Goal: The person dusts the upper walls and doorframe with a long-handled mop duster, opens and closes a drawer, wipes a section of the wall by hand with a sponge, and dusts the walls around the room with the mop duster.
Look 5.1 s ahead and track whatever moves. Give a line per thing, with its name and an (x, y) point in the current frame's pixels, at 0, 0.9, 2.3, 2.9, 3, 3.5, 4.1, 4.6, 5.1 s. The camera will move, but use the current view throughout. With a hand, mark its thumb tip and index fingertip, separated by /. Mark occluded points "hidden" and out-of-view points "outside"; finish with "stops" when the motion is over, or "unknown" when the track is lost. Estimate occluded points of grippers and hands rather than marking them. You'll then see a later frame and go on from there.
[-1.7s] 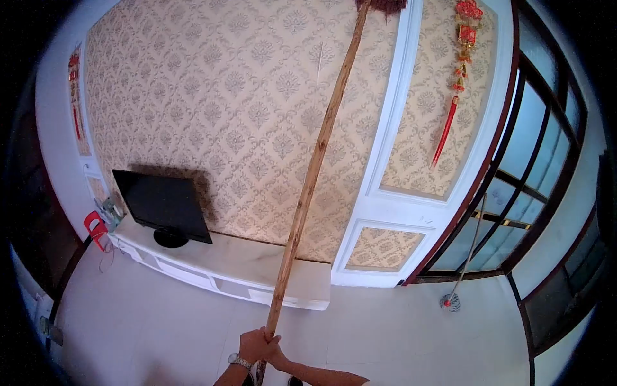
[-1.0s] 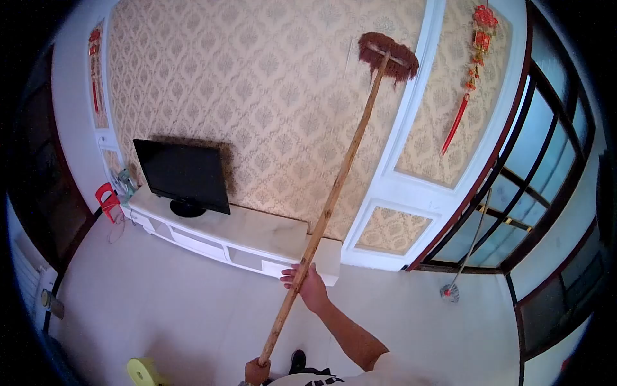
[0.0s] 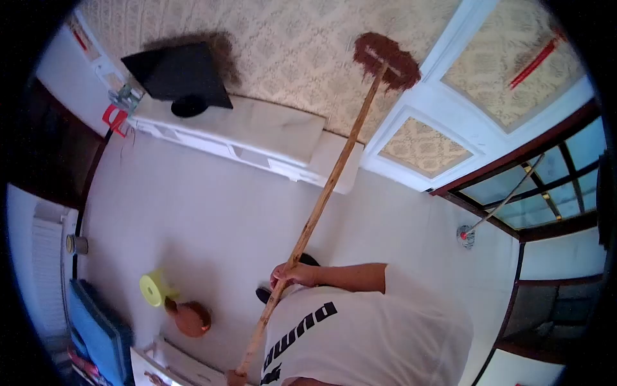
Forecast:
wooden-handled brown mop duster: (312, 221) (290, 286) (295, 261) (288, 264) (288, 264) (287, 263) (294, 254) (290, 249) (269, 244)
left hand: (247, 368)/(243, 369) outside (255, 379)/(247, 383) outside outside outside outside outside outside
right hand: (275, 274)/(275, 280) (284, 270)/(287, 275) (292, 245)/(293, 248) (282, 253)/(284, 256) (281, 253)/(283, 256) (279, 257)/(281, 260) (279, 268)/(280, 271) (273, 267)/(274, 269) (255, 263)/(256, 264)

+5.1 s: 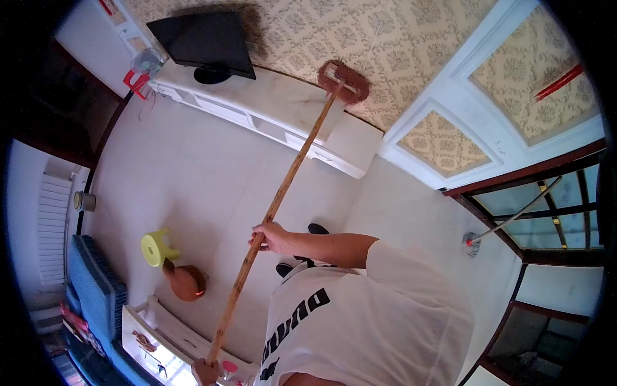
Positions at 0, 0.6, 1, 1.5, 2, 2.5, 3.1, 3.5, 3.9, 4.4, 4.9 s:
wooden-handled brown mop duster: (271, 214) (278, 208) (292, 207) (297, 184) (315, 176) (331, 162) (328, 146) (326, 174) (326, 197) (315, 190) (314, 177)
left hand: (215, 361)/(208, 364) (206, 351)/(201, 354) (222, 353)/(217, 354) (223, 343)/(219, 344) (240, 340)/(235, 341) (241, 327)/(237, 329) (257, 331)/(251, 332) (259, 344)/(252, 344) (252, 343)/(247, 342) (246, 343)/(239, 341) (240, 341)/(233, 340)
right hand: (253, 231)/(255, 232) (255, 228)/(256, 230) (264, 235)/(265, 238) (260, 231)/(262, 233) (270, 231)/(272, 232) (274, 227)/(278, 227) (286, 180)/(293, 191) (290, 205)/(295, 212) (292, 220)/(296, 230) (280, 218)/(285, 225) (277, 200)/(282, 210)

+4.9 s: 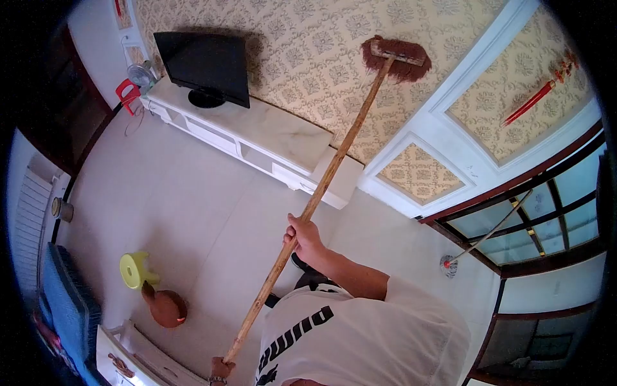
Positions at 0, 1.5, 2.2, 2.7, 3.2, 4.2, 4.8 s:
wooden-handled brown mop duster: (314, 200) (315, 100) (332, 115) (335, 81) (339, 31) (353, 29) outside
left hand: (235, 365)/(227, 365) (240, 322)/(236, 323) (246, 323)/(241, 324) unknown
right hand: (290, 216)/(294, 225) (303, 100)/(307, 106) (313, 137)/(315, 139) unknown

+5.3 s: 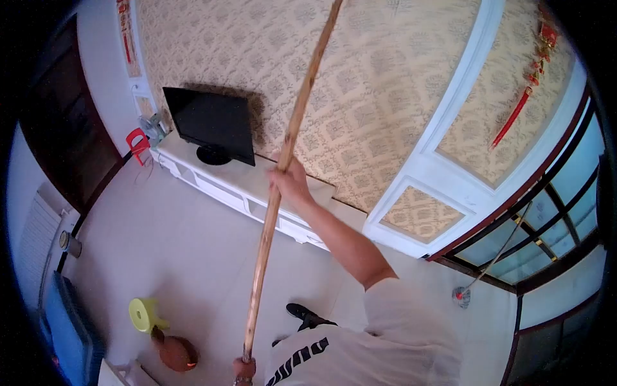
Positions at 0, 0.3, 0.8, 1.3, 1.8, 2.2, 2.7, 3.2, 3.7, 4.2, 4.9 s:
wooden-handled brown mop duster: (287, 152) (288, 217) (284, 201) (296, 197) (284, 265) (262, 279) (261, 246) (265, 264) (263, 241) (254, 267) (248, 268)
left hand: (252, 359)/(249, 364) outside outside/(238, 385) (260, 330)/(259, 331) (256, 376)/(254, 378) (229, 385)/outside (206, 333)/(195, 334) (215, 371)/(209, 374) (220, 366)/(216, 370) (208, 371)/(203, 374) (202, 337)/(199, 341)
right hand: (268, 170)/(274, 158) (267, 237)/(270, 234) (266, 198)/(271, 210) (285, 172)/(289, 178) (274, 248)/(279, 253) (262, 253)/(265, 257) (269, 218)/(272, 221) (265, 243)/(268, 245) (252, 230)/(255, 233) (251, 251)/(254, 253) (263, 238)/(264, 241)

